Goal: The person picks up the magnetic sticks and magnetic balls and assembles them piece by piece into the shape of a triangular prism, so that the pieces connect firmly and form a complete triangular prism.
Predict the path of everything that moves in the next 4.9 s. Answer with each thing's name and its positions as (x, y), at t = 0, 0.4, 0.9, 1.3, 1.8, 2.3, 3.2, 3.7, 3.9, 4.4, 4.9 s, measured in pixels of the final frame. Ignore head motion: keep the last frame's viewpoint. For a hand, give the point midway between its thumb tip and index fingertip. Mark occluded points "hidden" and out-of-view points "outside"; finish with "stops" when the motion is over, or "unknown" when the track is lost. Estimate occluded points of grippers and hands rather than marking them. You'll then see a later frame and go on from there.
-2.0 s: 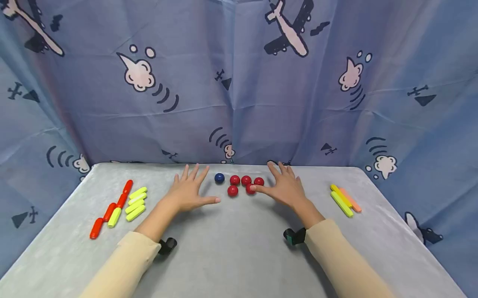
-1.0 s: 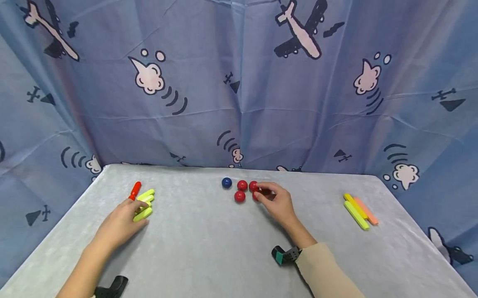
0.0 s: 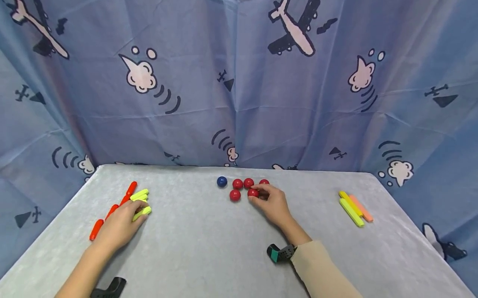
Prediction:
red magnetic ball: (253, 194) (255, 192) (256, 191) (255, 192) (251, 196) (251, 196) (259, 203) (263, 199) (263, 200) stops
short yellow magnetic stick: (142, 214) (182, 203) (239, 203) (239, 202) (239, 202) (240, 202) (244, 199) (250, 194) (250, 195) (248, 198) (249, 204)
left hand: (158, 213) (199, 203) (252, 202) (250, 203) (251, 203) (251, 203) (243, 194) (244, 195) (244, 195) (243, 194) (248, 200)

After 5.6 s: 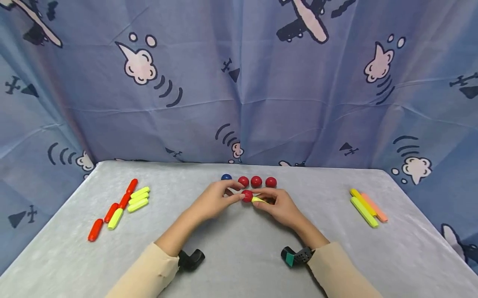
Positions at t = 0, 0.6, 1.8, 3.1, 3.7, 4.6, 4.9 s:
red magnetic ball: (272, 210) (272, 215) (274, 215) (274, 213) (273, 215) (270, 218) (269, 219)
red magnetic ball: (247, 196) (249, 193) (250, 192) (254, 186) (250, 191) stops
short yellow magnetic stick: (140, 192) hidden hidden (241, 206) stops
left hand: (252, 193) (191, 176) (158, 186) (251, 201) stops
right hand: (260, 198) (262, 196) (263, 195) (266, 188) (263, 193) (257, 193) (254, 194)

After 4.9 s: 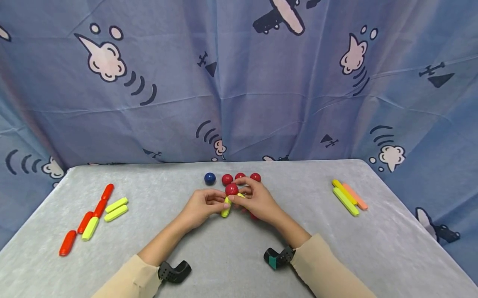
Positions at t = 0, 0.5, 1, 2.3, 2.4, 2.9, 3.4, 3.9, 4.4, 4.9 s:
red magnetic ball: (254, 216) (261, 212) (263, 210) (255, 217) (253, 219) (246, 225) (237, 230) stops
red magnetic ball: (232, 190) (243, 182) (261, 176) (265, 183) (265, 185) (263, 191) (260, 209) stops
blue magnetic ball: (210, 178) (210, 178) (210, 178) (232, 183) (233, 183) (233, 182) (238, 185) stops
short yellow magnetic stick: (242, 199) (252, 198) (262, 195) (260, 201) (259, 203) (254, 209) (250, 218) stops
short yellow magnetic stick: (226, 206) (233, 196) (247, 184) (249, 184) (249, 184) (246, 187) (249, 197) stops
short yellow magnetic stick: (116, 204) (116, 204) (116, 204) (116, 204) (116, 204) (116, 204) (116, 204) (116, 204) (117, 202) (136, 187)
left hand: (237, 202) (233, 195) (219, 172) (241, 183) (241, 183) (243, 182) (237, 180) (158, 190) (133, 202) (153, 185)
right hand: (238, 191) (248, 184) (262, 175) (261, 182) (261, 184) (253, 187) stops

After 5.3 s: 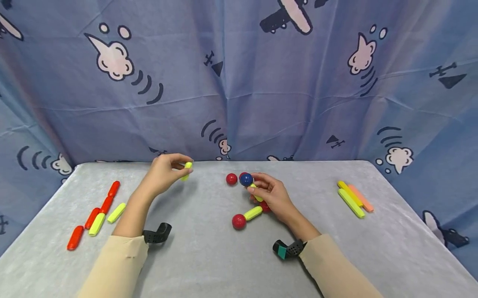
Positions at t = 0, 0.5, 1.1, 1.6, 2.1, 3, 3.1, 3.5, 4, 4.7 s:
red magnetic ball: (239, 222) (235, 207) (234, 207) (234, 209) (233, 209) (216, 216) stops
red magnetic ball: (264, 206) (265, 201) (264, 202) (264, 203) (264, 203) (251, 219) stops
blue magnetic ball: (246, 180) (253, 172) (252, 172) (248, 175) (245, 177) (236, 191) stops
short yellow magnetic stick: (253, 213) (251, 204) (249, 204) (250, 204) (249, 205) (233, 217) stops
short yellow magnetic stick: (256, 193) (259, 186) (258, 187) (256, 188) (254, 189) (243, 204) stops
short yellow magnetic stick: (187, 171) (227, 185) (235, 190) (240, 193) (239, 192) (228, 201) stops
short yellow magnetic stick: (116, 213) (116, 213) (116, 213) (116, 213) (116, 213) (116, 213) (116, 213) (116, 213) (116, 213) (128, 207)
left hand: (201, 167) (241, 180) (248, 187) (252, 195) (252, 195) (239, 201) (238, 201) (213, 197) (144, 196) (147, 205)
right hand: (257, 182) (264, 175) (263, 176) (259, 179) (258, 181) (249, 195) stops

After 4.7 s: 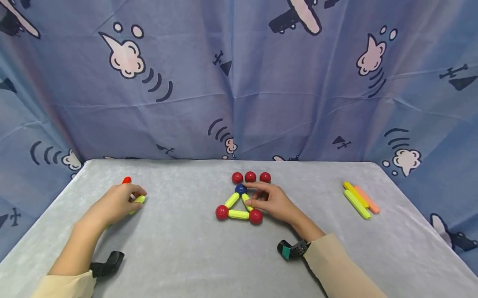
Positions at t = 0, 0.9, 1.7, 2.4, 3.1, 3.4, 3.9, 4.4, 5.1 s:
red magnetic ball: (222, 213) (222, 213) (221, 210) (215, 198) (215, 198) (218, 194) stops
red magnetic ball: (256, 217) (256, 217) (253, 217) (222, 228) (216, 227) (212, 222) stops
blue magnetic ball: (240, 190) (240, 190) (241, 189) (245, 202) stops
short yellow magnetic stick: (239, 214) (239, 214) (237, 214) (218, 212) (215, 211) (215, 206) stops
short yellow magnetic stick: (247, 202) (247, 202) (247, 202) (233, 215) (230, 218) (228, 215) stops
short yellow magnetic stick: (137, 203) (217, 196) (220, 198) (214, 187) (216, 186) (220, 183) stops
left hand: (154, 201) (229, 195) (232, 208) (224, 195) (199, 186) (149, 177) (135, 183) (133, 183) (131, 179)
right hand: (252, 194) (249, 194) (250, 194) (250, 205) (248, 210) stops

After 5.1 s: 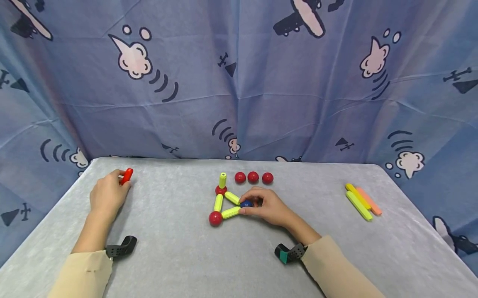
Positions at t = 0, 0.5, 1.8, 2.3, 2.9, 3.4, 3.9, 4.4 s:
red magnetic ball: (221, 191) (221, 191) (226, 188) (231, 186) (235, 187) (239, 199) stops
red magnetic ball: (215, 219) (215, 219) (214, 213) (205, 199) (207, 195) stops
blue magnetic ball: (246, 204) (246, 204) (246, 206) (233, 212) (230, 214) (220, 223) stops
short yellow magnetic stick: (218, 203) (218, 203) (221, 197) (219, 192) (220, 192) (223, 197) stops
short yellow magnetic stick: (231, 212) (231, 212) (230, 210) (219, 206) (217, 204) (213, 209) stops
short yellow magnetic stick: (233, 198) (233, 198) (235, 196) (232, 197) (232, 199) (230, 211) stops
short yellow magnetic stick: (223, 180) (223, 180) (228, 177) (233, 176) (237, 178) (240, 190) stops
short red magnetic stick: (127, 175) (153, 166) (214, 201) (206, 188) stops
left hand: (137, 177) (165, 169) (226, 209) (216, 194) stops
right hand: (248, 207) (247, 207) (247, 208) (245, 209) (249, 193) (247, 196) (247, 199) (247, 200)

